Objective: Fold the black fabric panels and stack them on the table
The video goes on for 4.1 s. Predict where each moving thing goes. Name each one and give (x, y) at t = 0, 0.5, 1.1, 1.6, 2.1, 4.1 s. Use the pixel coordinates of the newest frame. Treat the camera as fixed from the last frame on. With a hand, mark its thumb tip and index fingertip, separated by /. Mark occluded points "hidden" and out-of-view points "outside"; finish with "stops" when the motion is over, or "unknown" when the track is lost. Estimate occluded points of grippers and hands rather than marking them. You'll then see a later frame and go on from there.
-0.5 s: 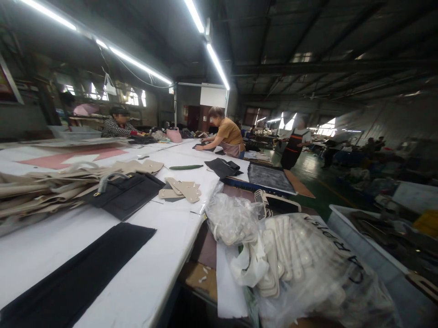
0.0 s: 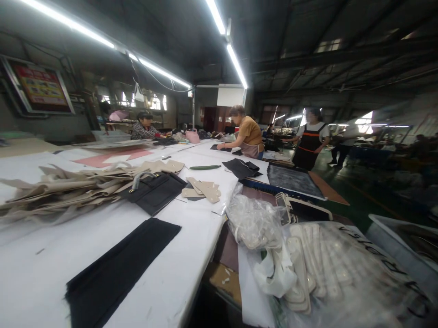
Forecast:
black fabric panel: hidden outside (131, 266) (129, 257) (118, 267) (118, 267)

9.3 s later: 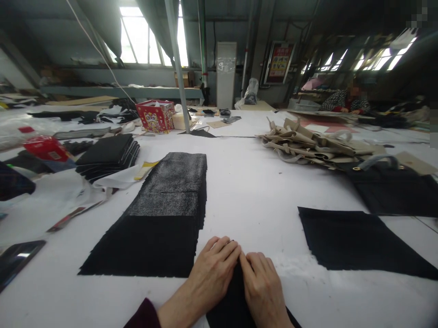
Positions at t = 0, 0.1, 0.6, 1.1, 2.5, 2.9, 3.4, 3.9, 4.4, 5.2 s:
black fabric panel: (234, 302) (235, 307) (241, 314) (245, 324) outside outside outside outside outside outside
left hand: (233, 262)/(244, 250) (234, 263)/(244, 251) (235, 260)/(246, 247) (232, 264)/(249, 250) (245, 282)/(267, 277) (249, 290)/(274, 286) (257, 300)/(281, 295) (259, 308)/(295, 312) (255, 306)/(298, 316) (251, 303)/(298, 316)
right hand: (247, 265)/(239, 256) (248, 266)/(240, 255) (256, 269)/(246, 258) (263, 277)/(252, 264) (298, 326)/(280, 305) outside/(287, 314) outside/(297, 326) outside outside outside

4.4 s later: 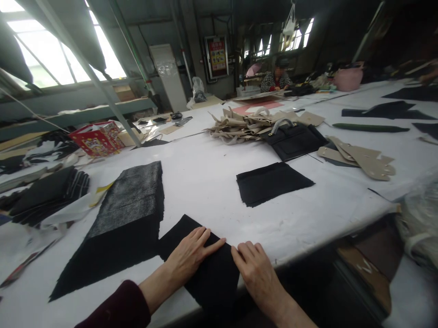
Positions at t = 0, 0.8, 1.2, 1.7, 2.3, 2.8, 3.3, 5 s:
black fabric panel: (211, 272) (209, 271) (210, 268) (209, 264) (211, 263) (199, 258) (241, 225) (274, 183)
black fabric panel: (113, 253) (113, 253) (113, 253) (113, 253) (113, 253) (113, 253) hidden (103, 257)
left hand: (202, 248)/(226, 240) (201, 248)/(227, 240) (200, 250)/(227, 240) (197, 250)/(221, 236) (188, 250)/(211, 236) (184, 226)/(185, 221) (220, 209)/(213, 212) (131, 232)/(136, 231)
right hand: (240, 258)/(231, 249) (248, 264)/(237, 257) (249, 261)/(236, 249) (247, 267)/(238, 250) (244, 268)/(236, 253) (224, 242)/(219, 230) (270, 206)/(263, 205) (151, 223)/(144, 228)

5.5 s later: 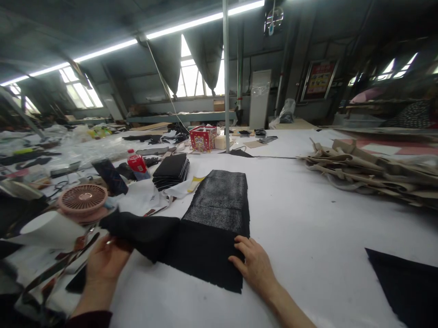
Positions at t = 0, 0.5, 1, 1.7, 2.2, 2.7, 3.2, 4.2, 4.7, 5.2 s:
black fabric panel: (140, 232) (198, 276) outside outside outside outside (289, 327) (285, 327) outside outside
right hand: (233, 256)/(233, 251) (273, 259)/(261, 266) (308, 304)/(305, 305) (301, 302)/(288, 281) (301, 302)/(287, 281) (300, 302)/(287, 281) (300, 301)/(287, 282) (301, 301)/(287, 282) (308, 309)/(295, 293) (314, 315)/(297, 294)

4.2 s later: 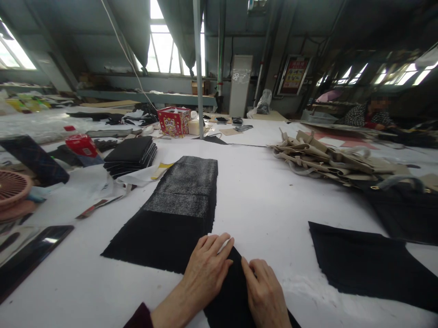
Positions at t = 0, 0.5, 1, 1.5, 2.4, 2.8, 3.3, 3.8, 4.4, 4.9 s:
black fabric panel: (234, 299) (243, 319) (240, 315) (246, 327) outside outside outside outside outside outside
left hand: (231, 260)/(238, 243) (233, 269)/(244, 255) (228, 263)/(235, 244) (237, 272)/(251, 258) (238, 285)/(258, 268) (244, 287)/(265, 277) (248, 295)/(276, 293) (258, 310)/(288, 309) (268, 326)/(296, 322) outside
right hand: (251, 273)/(242, 258) (257, 279)/(247, 266) (260, 283)/(249, 267) (264, 288)/(252, 273) (288, 319)/(272, 299) outside/(280, 307) outside/(292, 323) outside outside outside

